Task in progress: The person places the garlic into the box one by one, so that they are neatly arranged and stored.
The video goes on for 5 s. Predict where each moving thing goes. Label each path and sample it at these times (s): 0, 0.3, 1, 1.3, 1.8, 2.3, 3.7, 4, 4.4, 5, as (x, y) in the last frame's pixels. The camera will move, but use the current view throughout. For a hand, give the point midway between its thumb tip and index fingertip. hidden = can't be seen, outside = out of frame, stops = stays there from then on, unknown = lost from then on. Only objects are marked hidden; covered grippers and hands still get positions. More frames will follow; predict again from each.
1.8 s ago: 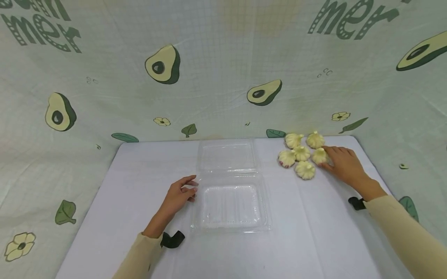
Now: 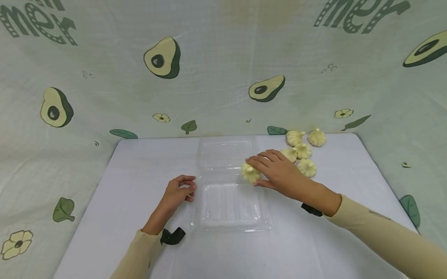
white garlic bulb: (251, 172) (237, 179) (217, 193) (214, 195) stops
right hand: (252, 175) (238, 182) (218, 196) (215, 198) (214, 197) (213, 194) (295, 166) (311, 165) (319, 169) (315, 171)

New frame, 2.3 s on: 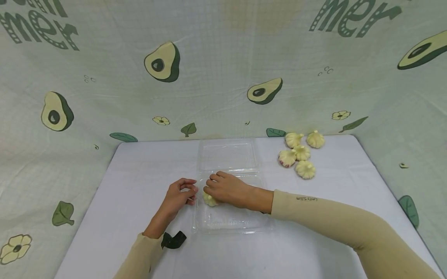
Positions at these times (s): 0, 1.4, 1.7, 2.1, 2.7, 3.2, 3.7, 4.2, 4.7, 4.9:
white garlic bulb: (305, 170) (305, 170) (305, 170) (305, 170) (305, 170) (305, 170) (306, 170) (308, 168) (293, 167) (283, 170)
right hand: (213, 196) (294, 168) (310, 166) (318, 170) (314, 172) (311, 172) (313, 173) (313, 172) (296, 172) (287, 173)

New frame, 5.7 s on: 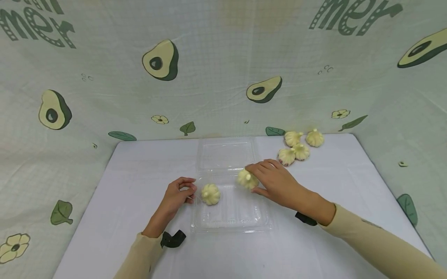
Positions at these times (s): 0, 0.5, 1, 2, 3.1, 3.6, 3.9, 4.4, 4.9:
white garlic bulb: (247, 179) (236, 186) (232, 190) (229, 194) (230, 193) stops
right hand: (251, 183) (239, 189) (234, 193) (232, 198) (234, 195) (236, 193) (242, 191) (268, 179) (297, 170)

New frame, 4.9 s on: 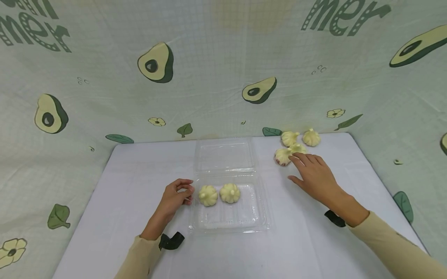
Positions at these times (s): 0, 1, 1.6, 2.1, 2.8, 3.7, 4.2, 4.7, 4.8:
white garlic bulb: (298, 150) (298, 150) (298, 150) (297, 152) (298, 152) (310, 155) (292, 164) (268, 175) (264, 177)
right hand: (294, 169) (307, 156) (303, 153) (303, 153) (304, 153) (318, 159) (299, 168) (274, 178) (270, 180)

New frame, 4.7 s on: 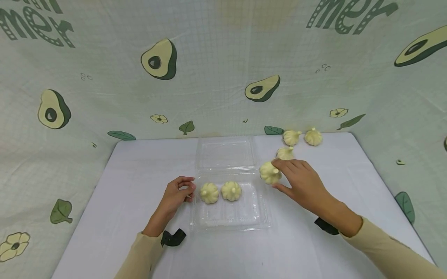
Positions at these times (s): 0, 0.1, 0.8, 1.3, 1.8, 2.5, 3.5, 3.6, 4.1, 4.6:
white garlic bulb: (270, 173) (266, 175) (251, 184) (249, 188) stops
right hand: (276, 177) (271, 179) (256, 188) (253, 191) (252, 192) (252, 193) (252, 193) (252, 193) (253, 192) (263, 180)

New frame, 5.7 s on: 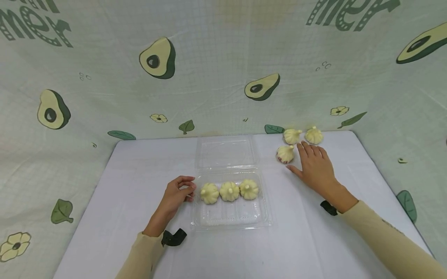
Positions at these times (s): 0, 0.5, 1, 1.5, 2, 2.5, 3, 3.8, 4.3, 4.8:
purple-tinged garlic bulb: (285, 154) (285, 154) (285, 154) (282, 154) (282, 155) (280, 155) (266, 163) (235, 190) (223, 202) (214, 207)
right hand: (298, 157) (295, 155) (293, 156) (287, 155) (287, 156) (285, 156) (270, 165) (237, 194) (224, 205) (217, 211)

